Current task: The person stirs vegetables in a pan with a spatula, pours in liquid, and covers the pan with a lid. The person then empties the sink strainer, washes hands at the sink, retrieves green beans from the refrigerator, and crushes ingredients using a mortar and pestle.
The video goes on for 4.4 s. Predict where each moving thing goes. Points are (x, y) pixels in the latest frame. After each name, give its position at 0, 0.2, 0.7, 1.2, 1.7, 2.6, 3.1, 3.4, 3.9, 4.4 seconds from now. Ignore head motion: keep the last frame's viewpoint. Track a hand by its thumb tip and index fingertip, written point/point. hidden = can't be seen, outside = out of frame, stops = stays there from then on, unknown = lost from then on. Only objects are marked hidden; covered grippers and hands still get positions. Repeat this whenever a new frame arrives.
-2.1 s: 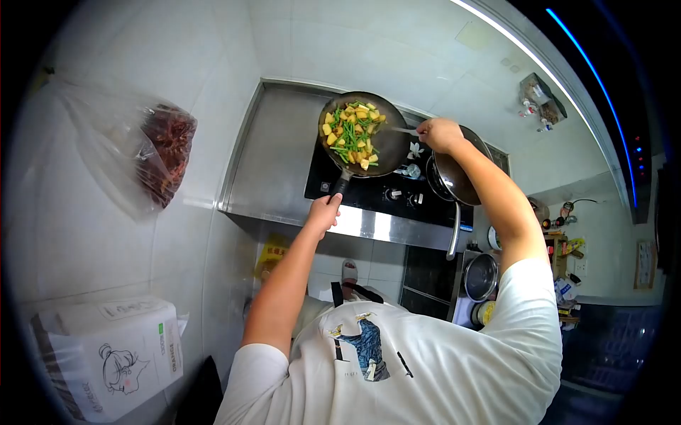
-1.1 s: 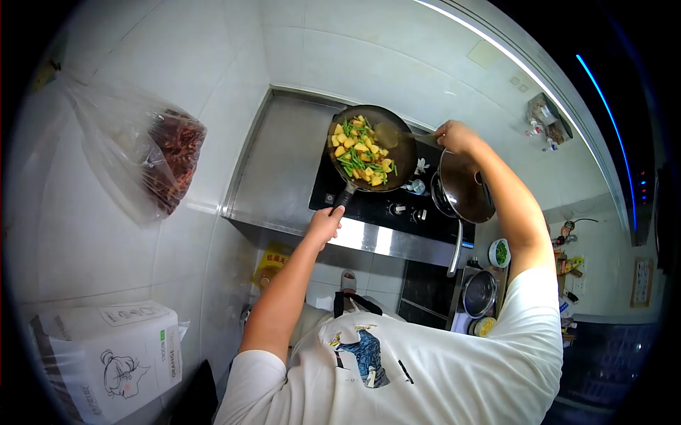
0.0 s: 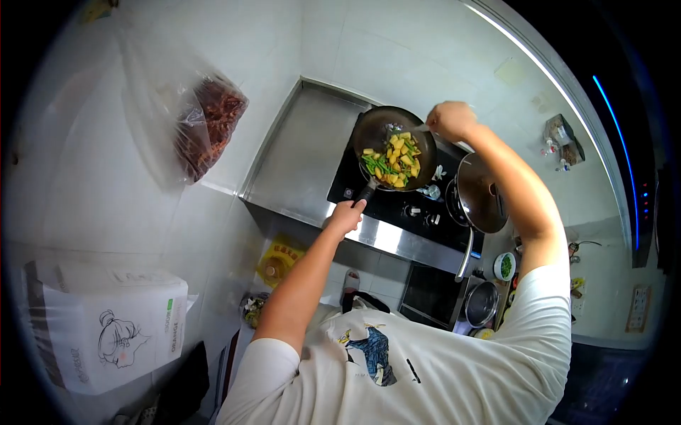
metal spatula: (413, 131) (389, 142) (399, 156) (456, 173) (430, 167) (429, 145) (420, 140) (390, 122) (390, 139) (400, 160)
right hand: (435, 129)/(431, 126) (417, 137)/(411, 135) (426, 155)/(424, 156) (485, 187)/(483, 179) (441, 178)/(440, 176) (460, 156)/(457, 152) (439, 147)/(438, 147) (425, 123)/(419, 120) (417, 135)/(411, 131) (425, 155)/(421, 155)

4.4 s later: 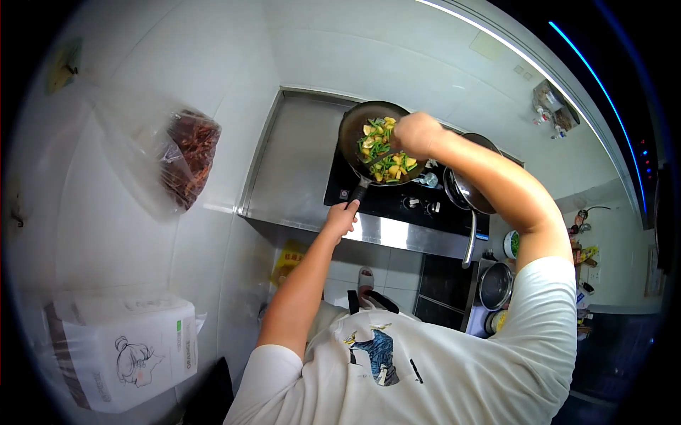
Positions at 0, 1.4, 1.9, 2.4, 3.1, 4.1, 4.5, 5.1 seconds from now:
metal spatula: (383, 155) (427, 169) (437, 135) (409, 121) (361, 109) (426, 140) (447, 158) (412, 153)
right hand: (408, 146)/(404, 147) (438, 174)/(434, 176) (455, 141)/(458, 149) (440, 124)/(440, 124) (389, 100)/(385, 97) (461, 148)/(457, 140) (479, 169)/(477, 161) (424, 172)/(425, 170)

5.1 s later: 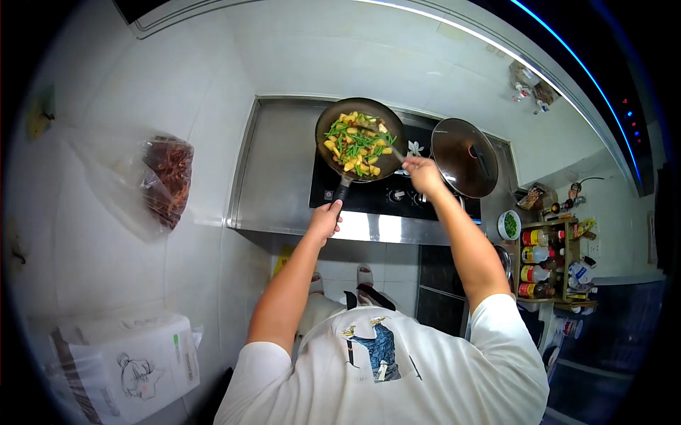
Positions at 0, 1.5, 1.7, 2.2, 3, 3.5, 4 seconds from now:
metal spatula: (389, 147) (387, 166) (403, 163) (389, 174) (413, 164) (384, 153) (408, 158)
left hand: (341, 201)/(343, 211) (340, 201)/(343, 212) (339, 202)/(342, 211) (339, 201)/(342, 211) (336, 202)/(340, 213) (313, 230)/(327, 242) (308, 331)/(312, 334)
right hand: (404, 164)/(404, 162) (409, 184)/(410, 178) (428, 184)/(428, 179) (418, 195)/(415, 192) (437, 189)/(437, 185) (411, 173)/(410, 165) (434, 177)/(434, 167)

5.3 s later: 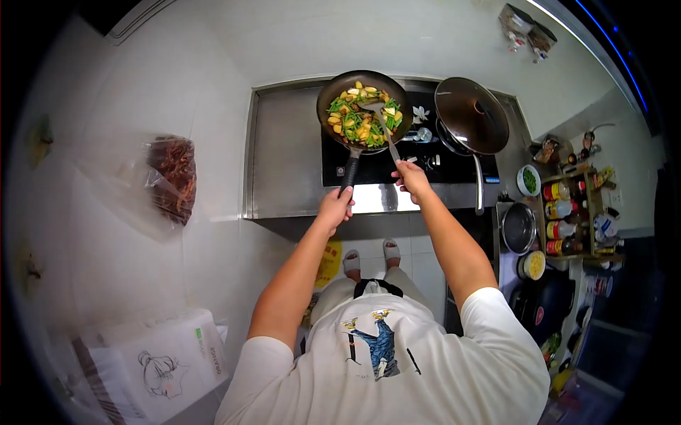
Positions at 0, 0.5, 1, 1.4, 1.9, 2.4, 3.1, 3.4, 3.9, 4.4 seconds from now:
left hand: (352, 187)/(353, 194) (332, 195)/(342, 207) (313, 301)/(312, 305) (368, 287)/(365, 297) (367, 304)/(359, 303) (346, 309)/(344, 314) (351, 310)/(354, 312) stops
right hand: (397, 161)/(394, 165) (420, 256)/(423, 260) (442, 295)/(441, 305) (459, 303)/(459, 311) (457, 337)/(460, 342) (461, 307)/(462, 310) (455, 313)/(456, 313) stops

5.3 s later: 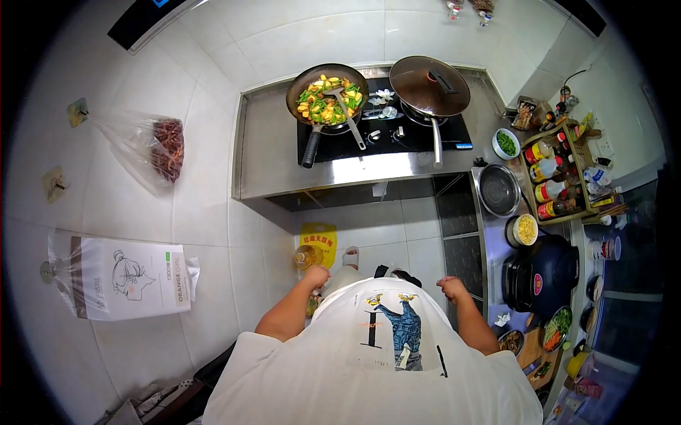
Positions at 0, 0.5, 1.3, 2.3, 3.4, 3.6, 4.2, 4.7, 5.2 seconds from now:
metal spatula: (348, 116) (348, 116) (348, 116) (348, 116) (348, 116) (348, 116) (348, 116) (346, 112) (351, 84)
left hand: (324, 276)/(328, 278) (328, 275)/(331, 278) (326, 279)/(330, 279) (329, 275)/(329, 278) (330, 277)/(329, 280) (330, 277)/(330, 282) (307, 201)/(310, 213) (316, 141)/(320, 153) (317, 141)/(325, 150)
right hand: (435, 283)/(438, 285) (433, 285)/(434, 287) (435, 283)/(436, 285) (436, 283)/(436, 288) (431, 287)/(433, 290) (431, 287)/(434, 290) (425, 276)/(428, 279) (353, 140)/(373, 134) (378, 84)/(379, 81)

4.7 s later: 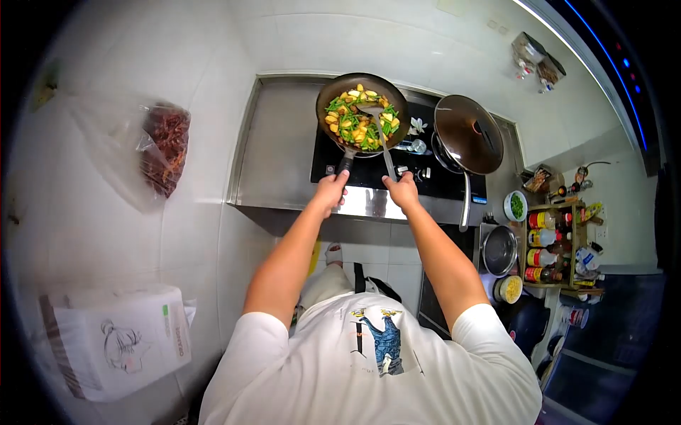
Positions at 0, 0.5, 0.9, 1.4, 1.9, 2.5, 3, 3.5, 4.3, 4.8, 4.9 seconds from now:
metal spatula: (383, 141) (416, 128) (392, 118) (405, 82) (387, 104) (379, 84) (342, 73) (335, 90) (376, 100) (419, 129) (408, 127)
right hand: (385, 178)/(405, 174) (450, 144)/(449, 138) (410, 127)/(407, 125) (433, 80)/(430, 78) (402, 106)/(404, 104) (406, 81)/(404, 80) (368, 61)/(367, 61) (363, 72)/(360, 70) (401, 86)/(397, 84) (449, 132)/(448, 126) (432, 134)/(432, 127)

